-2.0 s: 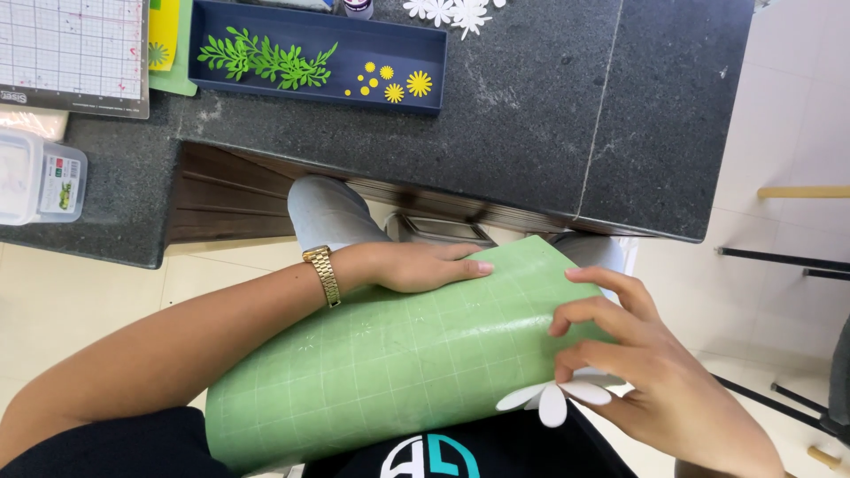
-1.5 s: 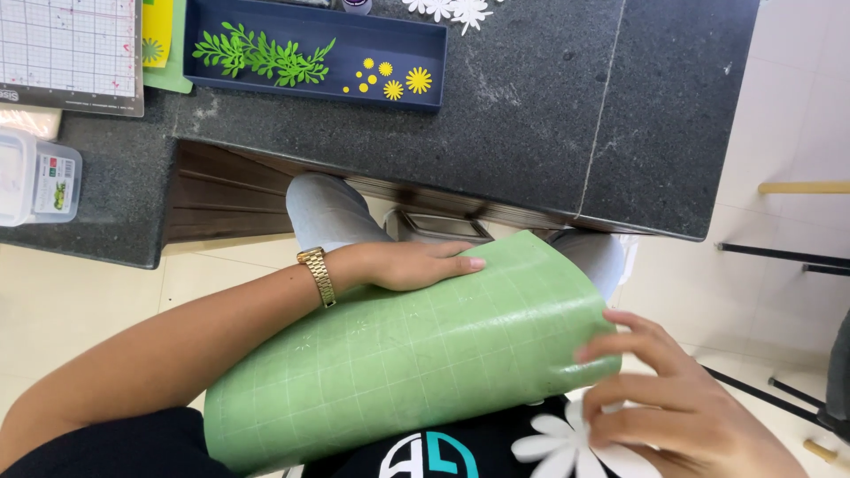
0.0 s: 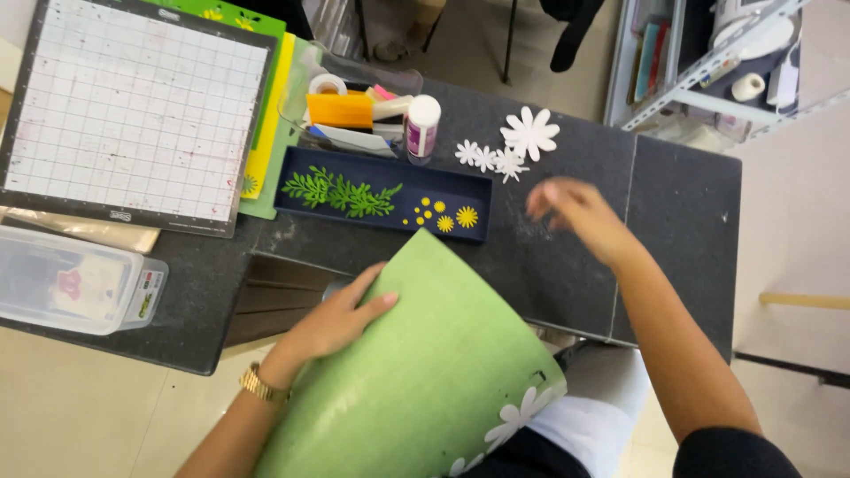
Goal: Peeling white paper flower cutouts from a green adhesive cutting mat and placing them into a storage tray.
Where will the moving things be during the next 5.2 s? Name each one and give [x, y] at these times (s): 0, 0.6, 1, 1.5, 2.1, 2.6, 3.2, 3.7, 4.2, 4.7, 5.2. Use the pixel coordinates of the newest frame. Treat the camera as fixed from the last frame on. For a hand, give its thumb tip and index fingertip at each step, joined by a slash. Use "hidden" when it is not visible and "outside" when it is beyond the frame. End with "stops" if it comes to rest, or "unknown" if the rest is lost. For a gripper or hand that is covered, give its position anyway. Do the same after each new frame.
green cutting mat: [412, 372] [575, 362] [639, 369] [628, 348] [651, 369] [721, 421] [690, 409] [688, 408] [686, 402] [676, 398] [653, 384]
medium white paper flower: hidden outside [527, 472] [521, 427] [573, 439] outside outside outside outside outside [597, 476]
small white paper circle: hidden [473, 448] [539, 423] [539, 384] [610, 402] hidden hidden hidden hidden hidden [621, 429]
scalloped white paper circle: hidden [495, 448] [560, 426] [559, 388] [623, 405] hidden hidden hidden hidden hidden [631, 430]
large white paper flower: hidden outside outside [603, 439] [631, 452] outside outside outside outside outside outside
left hand: [394, 296]/[391, 266] [563, 251]/[556, 178] [569, 268]/[561, 206] [525, 370]/[500, 299] [555, 395]/[545, 412] [641, 470]/[641, 380] [634, 472]/[644, 398] [621, 470]/[630, 395] [618, 465]/[628, 394] [606, 463]/[617, 396] [577, 440]/[582, 372]
right hand: [550, 192]/[534, 206] [709, 411]/[705, 384] [755, 413]/[753, 391] [729, 408]/[755, 391] [679, 416]/[712, 411] outside/[640, 474] outside/[629, 469] outside/[617, 469] outside/[617, 469] [631, 472]/[617, 477] [648, 468]/[620, 453]

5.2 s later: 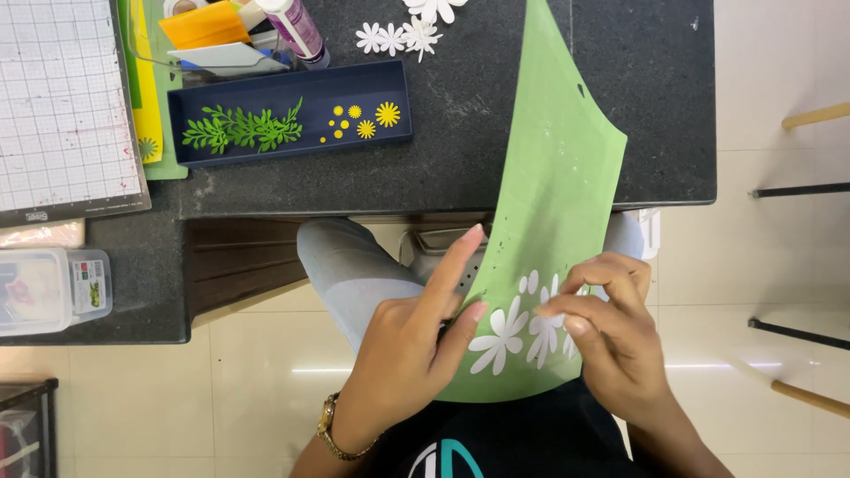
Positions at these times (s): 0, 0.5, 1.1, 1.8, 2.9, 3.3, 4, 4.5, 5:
green cutting mat: [551, 226] [550, 248] [584, 216] [583, 291] [563, 262] [562, 261] [544, 269] [547, 255] [554, 239]
medium white paper flower: [499, 337] [524, 338] [559, 382] [585, 431] [597, 409] [592, 411] [592, 420] [592, 417] [596, 400]
small white paper circle: [522, 284] [521, 294] [571, 342] [582, 396] [573, 376] [572, 374] [566, 390] [567, 387] [567, 362]
scalloped white paper circle: [533, 281] [534, 286] [589, 331] [597, 378] [587, 358] [586, 356] [579, 370] [582, 366] [581, 344]
large white paper flower: [545, 329] [582, 287] [643, 311] [675, 360] [653, 346] [650, 346] [641, 347] [648, 339] [645, 328]
left hand: [479, 308]/[469, 235] [480, 317]/[456, 265] [533, 330]/[545, 335] [533, 379]/[539, 358] [525, 361]/[533, 356] [523, 363]/[531, 345] [514, 382]/[520, 363] [515, 379]/[519, 359] [518, 356]/[530, 351]
right hand: [564, 317]/[538, 310] [514, 326]/[523, 299] [563, 359]/[580, 347] [589, 426]/[599, 405] [603, 436]/[613, 432] [633, 423]/[637, 409] [596, 419]/[610, 395] [597, 417]/[614, 393] [617, 409]/[631, 410]

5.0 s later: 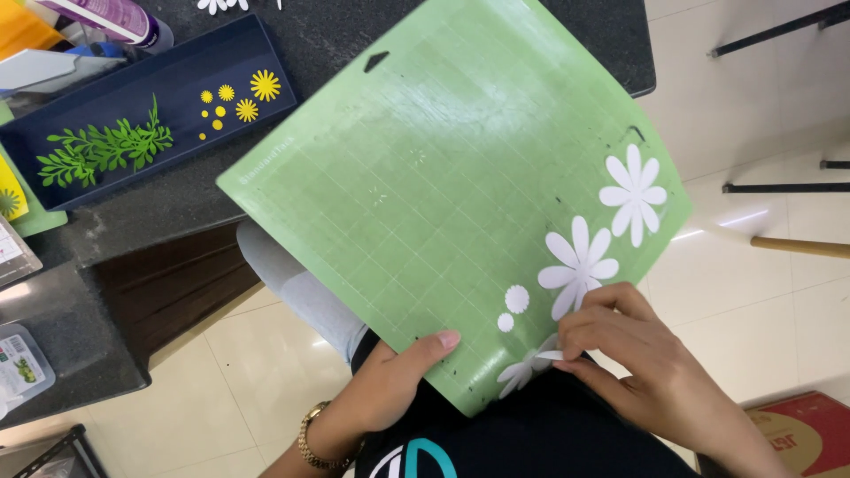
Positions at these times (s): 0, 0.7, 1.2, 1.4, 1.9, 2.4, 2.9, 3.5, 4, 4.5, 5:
green cutting mat: [465, 193] [450, 190] [453, 192] [444, 186] [517, 199] [476, 184] [469, 174] [496, 197] [486, 175] [502, 174] [492, 182]
medium white paper flower: [530, 365] [522, 365] [529, 376] [543, 384] [533, 92] outside outside stops
small white paper circle: [506, 321] [503, 313] [497, 309] [486, 304] [515, 297] [449, 244] [439, 227] [486, 281] [501, 305] stops
scalloped white paper circle: [517, 299] [515, 291] [509, 287] [497, 281] [530, 283] [461, 237] [452, 219] [505, 270] [510, 276] [516, 282] [522, 288]
large white paper flower: [578, 266] [569, 255] [569, 254] [559, 255] [574, 286] [506, 257] [494, 234] [555, 292] [553, 300] [539, 312] [554, 305]
left hand: [451, 333]/[470, 317] [453, 322]/[468, 292] [447, 315]/[465, 289] [436, 310]/[460, 295] [475, 276]/[492, 243] [421, 229]/[437, 227] [410, 226]/[431, 215] [455, 272]/[440, 298] [471, 309]/[437, 351] [476, 313]/[465, 330] [475, 310]/[456, 340]
right hand: [559, 363]/[570, 362] [523, 364]/[526, 358] [536, 367]/[538, 369] [549, 381]/[541, 377] [549, 99]/[552, 78] outside outside [492, 290]/[499, 273] [499, 309]/[508, 296] [503, 318]/[513, 299] [513, 314]/[528, 291]

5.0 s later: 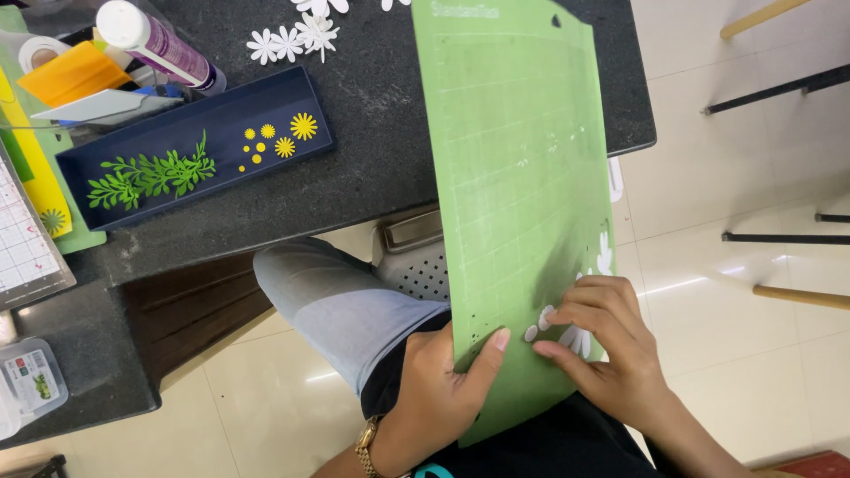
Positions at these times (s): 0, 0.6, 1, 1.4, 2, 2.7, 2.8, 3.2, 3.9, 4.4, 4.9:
green cutting mat: [521, 219] [525, 224] [544, 238] [541, 344] [530, 364] [530, 367] [530, 367] [533, 366] [528, 362] [497, 352] [414, 328]
small white paper circle: [530, 333] [536, 336] [515, 329] [504, 402] [525, 402] [520, 406] [521, 406] [522, 407] [520, 411] [425, 237] [281, 105]
scalloped white paper circle: [546, 317] [555, 318] [535, 363] [510, 419] [524, 423] [525, 426] [526, 426] [527, 425] [523, 421] [497, 405] [434, 366]
large white paper flower: [576, 335] [596, 319] hidden hidden hidden hidden hidden hidden hidden hidden hidden
left hand: [502, 336]/[482, 364] [503, 333]/[495, 346] [499, 292]/[489, 293] [516, 335]/[564, 287] [512, 338]/[549, 300] [514, 338]/[550, 304] [514, 339]/[550, 304] [515, 339]/[547, 301] [510, 334]/[545, 297] [473, 323]/[508, 279] [394, 304]/[441, 257]
right hand: [534, 343]/[549, 321] [550, 335]/[549, 320] [503, 362]/[532, 283] [537, 416]/[546, 395] [516, 415]/[520, 397] [515, 422]/[519, 407] [516, 423]/[520, 409] [516, 421]/[526, 413] [513, 420]/[520, 412] [421, 243]/[415, 244] [274, 103]/[277, 106]

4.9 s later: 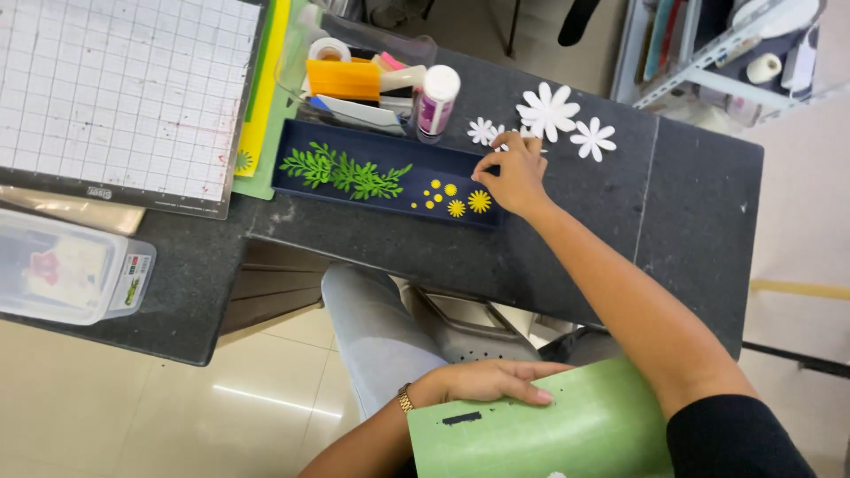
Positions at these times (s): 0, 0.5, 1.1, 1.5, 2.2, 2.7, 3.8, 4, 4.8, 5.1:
green cutting mat: [545, 428] [559, 403] [549, 397] [528, 395] [620, 462] outside outside outside outside outside
small white paper circle: [474, 177] [535, 155] [468, 177] [457, 170] stops
scalloped white paper circle: [556, 474] [550, 453] [547, 446] [539, 442] outside outside outside outside outside [591, 320]
left hand: [550, 399]/[584, 375] [539, 378]/[573, 356] [536, 374]/[570, 351] [524, 368]/[560, 344] [583, 429]/[611, 402] [612, 461]/[633, 451] [619, 459]/[642, 449] [617, 458]/[640, 447] [607, 452]/[631, 439] [600, 445]/[630, 436]
right hand: [475, 174]/[475, 177] [535, 154]/[535, 157] [467, 169]/[468, 173] [455, 164]/[457, 163] outside outside outside outside outside [603, 324]/[607, 329]

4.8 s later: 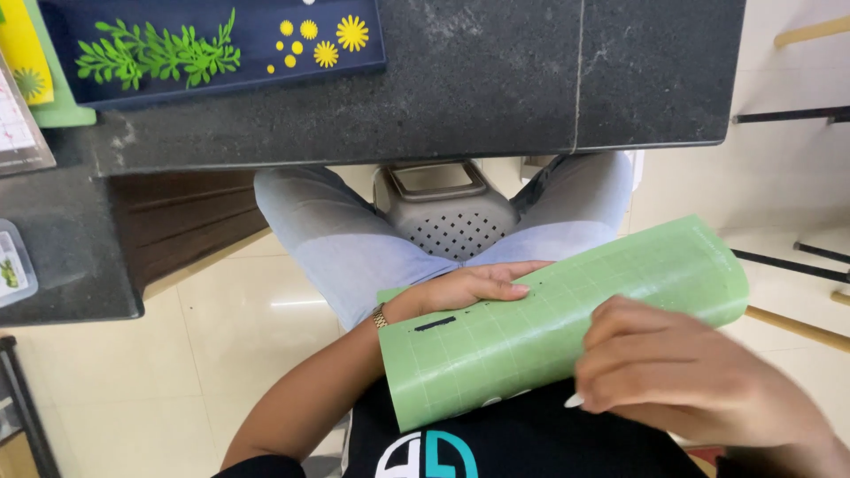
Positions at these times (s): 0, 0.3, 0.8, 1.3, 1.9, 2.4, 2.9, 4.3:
green cutting mat: [560, 325] [536, 325] [486, 324] [472, 324] [512, 270] [597, 223] [657, 223] [649, 212]
scalloped white paper circle: [574, 400] [455, 150] outside outside outside stops
large white paper flower: hidden hidden hidden hidden [479, 361] [504, 258] [539, 296] [533, 294]
left hand: [529, 294]/[568, 270] [511, 291]/[562, 268] [479, 283]/[533, 250] [472, 276]/[520, 243] [473, 231]/[518, 193] [450, 159]/[500, 131] [498, 209]/[464, 133] [506, 228]/[463, 137]
right hand: [599, 408]/[577, 401] [464, 151]/[462, 156] outside outside [548, 187]/[529, 148] [678, 155]/[675, 146] [544, 283]/[569, 263] [564, 270]/[569, 277]

